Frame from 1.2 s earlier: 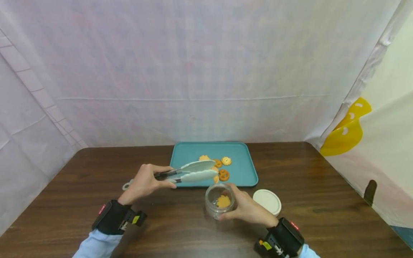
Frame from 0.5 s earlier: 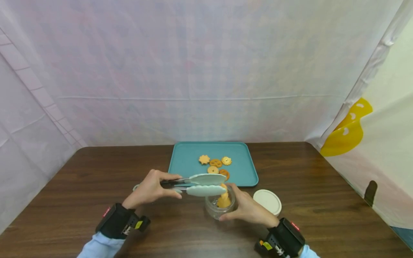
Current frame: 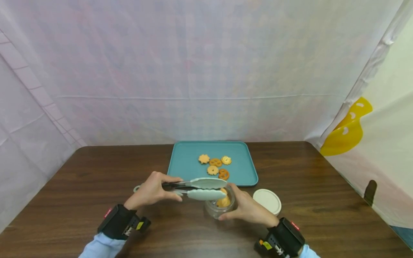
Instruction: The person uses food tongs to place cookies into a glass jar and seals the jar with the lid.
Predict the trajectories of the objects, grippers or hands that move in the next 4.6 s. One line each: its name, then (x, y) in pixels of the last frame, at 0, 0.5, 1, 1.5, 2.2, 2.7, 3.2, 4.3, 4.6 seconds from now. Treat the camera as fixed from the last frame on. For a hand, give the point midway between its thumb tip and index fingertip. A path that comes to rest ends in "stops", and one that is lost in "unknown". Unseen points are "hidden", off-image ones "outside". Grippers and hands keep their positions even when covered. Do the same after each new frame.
metal tongs with pale mint tips: (185, 188) (185, 189) (183, 188) (175, 173) (173, 164) (174, 165) (174, 166) (171, 169) (171, 171)
pale golden cookie: (223, 193) (223, 194) (216, 203) stops
left hand: (182, 189) (182, 190) (181, 190) (175, 174) (172, 166) (174, 166) (175, 168) (171, 170) (170, 172)

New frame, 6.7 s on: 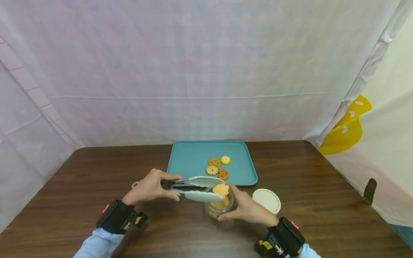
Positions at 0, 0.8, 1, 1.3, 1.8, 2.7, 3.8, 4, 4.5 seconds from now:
metal tongs with pale mint tips: (182, 187) (182, 188) (182, 188) (178, 178) (178, 177) (178, 177) (177, 176) stops
flower-shaped cookie: (221, 190) (216, 195) (215, 197) stops
left hand: (180, 188) (180, 189) (180, 188) (176, 180) (177, 178) (180, 177) (177, 177) (175, 176) (175, 175)

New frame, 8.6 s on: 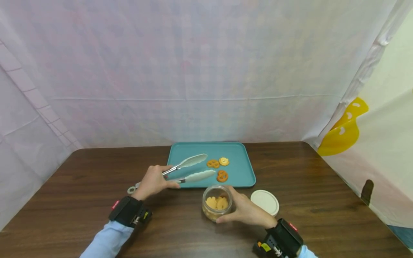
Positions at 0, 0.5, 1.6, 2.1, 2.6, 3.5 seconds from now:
metal tongs with pale mint tips: (176, 176) (179, 172) (184, 170) (182, 170) (179, 169) (174, 175)
golden pretzel-shaped cookie: (213, 164) (213, 164) (215, 165) (217, 166) (213, 168) (204, 172)
left hand: (176, 175) (181, 173) (185, 171) (184, 171) (179, 169) (173, 175)

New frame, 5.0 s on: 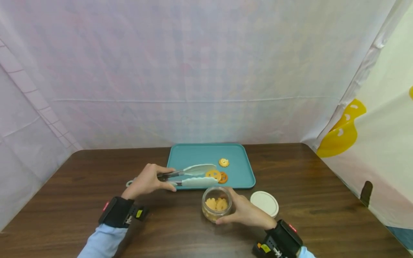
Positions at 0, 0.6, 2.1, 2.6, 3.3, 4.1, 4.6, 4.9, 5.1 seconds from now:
metal tongs with pale mint tips: (177, 178) (179, 183) (182, 185) (184, 172) (193, 177) stops
golden pretzel-shaped cookie: (214, 175) (216, 184) (211, 202) stops
dark orange pretzel-shaped cookie: (223, 177) (223, 177) (223, 177) (223, 177) (223, 177) (221, 172) (221, 171) stops
left hand: (175, 180) (176, 183) (179, 185) (184, 173) (194, 178) stops

